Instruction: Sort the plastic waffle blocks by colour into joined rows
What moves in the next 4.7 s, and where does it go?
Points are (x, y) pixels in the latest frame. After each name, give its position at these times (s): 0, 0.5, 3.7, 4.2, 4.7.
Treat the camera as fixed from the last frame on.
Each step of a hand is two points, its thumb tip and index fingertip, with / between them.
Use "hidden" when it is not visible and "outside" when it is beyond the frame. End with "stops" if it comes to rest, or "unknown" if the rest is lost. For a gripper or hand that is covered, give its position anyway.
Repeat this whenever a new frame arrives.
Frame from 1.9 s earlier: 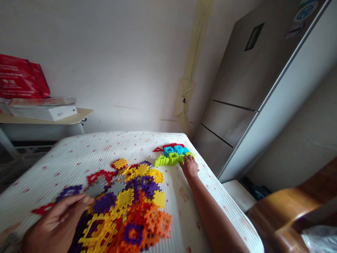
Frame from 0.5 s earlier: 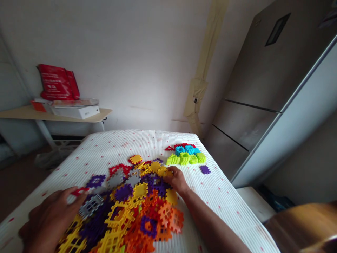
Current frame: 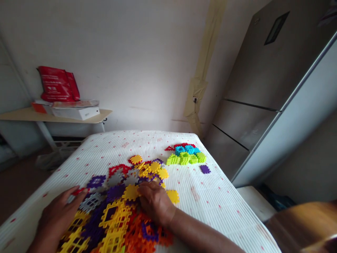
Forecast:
right hand: (140, 199)/(134, 195) (169, 172)/(164, 169) (201, 157)/(203, 154) (195, 157)/(195, 153) outside

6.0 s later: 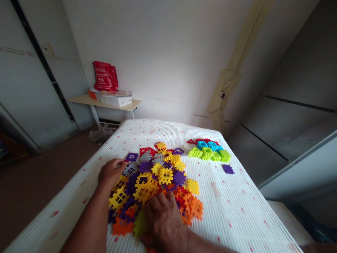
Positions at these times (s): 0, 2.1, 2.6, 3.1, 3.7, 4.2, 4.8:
lime green waffle block: (141, 225) (229, 152) stops
right hand: (136, 238)/(146, 212) (227, 154)/(231, 153) (225, 154)/(229, 153) (196, 166)/(193, 163) (165, 164)/(165, 154) (179, 161)/(173, 161) (181, 171)/(175, 172)

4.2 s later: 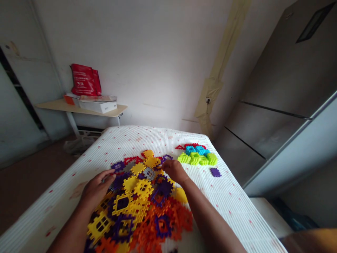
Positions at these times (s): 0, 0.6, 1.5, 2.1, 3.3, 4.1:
lime green window waffle block: hidden hidden (159, 173) (157, 168) (161, 164) (193, 183)
right hand: (167, 169)/(161, 169) (169, 180)/(162, 181) (160, 175)/(164, 174) (162, 167)/(165, 169) (167, 164)/(168, 165) (206, 183)/(206, 186)

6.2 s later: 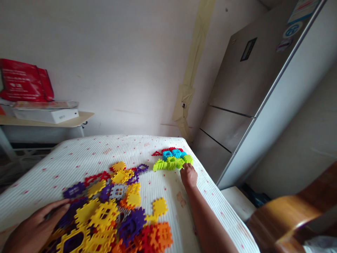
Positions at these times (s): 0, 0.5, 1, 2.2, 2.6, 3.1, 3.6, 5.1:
yellow window waffle block: (105, 214) (105, 214) (105, 214) (105, 214) (105, 212) (109, 202) stops
right hand: (184, 168)/(183, 169) (183, 170)/(182, 170) (183, 168)/(181, 168) (123, 243)/(120, 205) outside/(109, 220) outside outside (120, 212)/(116, 208)

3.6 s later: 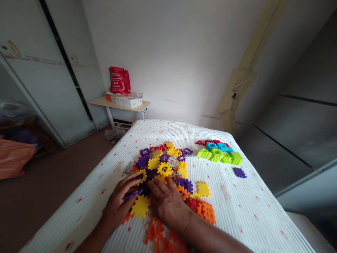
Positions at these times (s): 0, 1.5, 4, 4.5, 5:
lime green waffle block: hidden (162, 196) (241, 156) (237, 154) (240, 156)
left hand: (135, 191)/(139, 181) (154, 197)/(160, 189) unknown
right hand: (150, 204)/(146, 197) (177, 177)/(174, 173) (243, 161)/(246, 159) (238, 156)/(241, 155) (239, 152)/(240, 149)

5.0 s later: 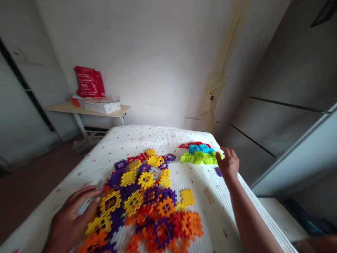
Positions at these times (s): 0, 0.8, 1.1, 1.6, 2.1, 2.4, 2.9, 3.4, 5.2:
lime green waffle block: hidden (117, 210) (117, 210) (117, 210) (117, 210) (117, 210) (117, 210) (110, 217) (143, 170)
left hand: (95, 197)/(100, 192) (110, 207)/(115, 189) (109, 206)/(113, 190) (105, 203)/(112, 189) (105, 199)/(110, 187) (106, 192)/(108, 181) (102, 190)/(106, 181) (102, 191)/(107, 182) unknown
right hand: (217, 152)/(219, 149) (134, 213)/(134, 210) (138, 218)/(144, 215) (128, 206)/(129, 204) (131, 204)/(130, 202) (130, 202)/(125, 200) (125, 204)/(124, 202) (117, 221)/(119, 210) (143, 174)/(148, 168)

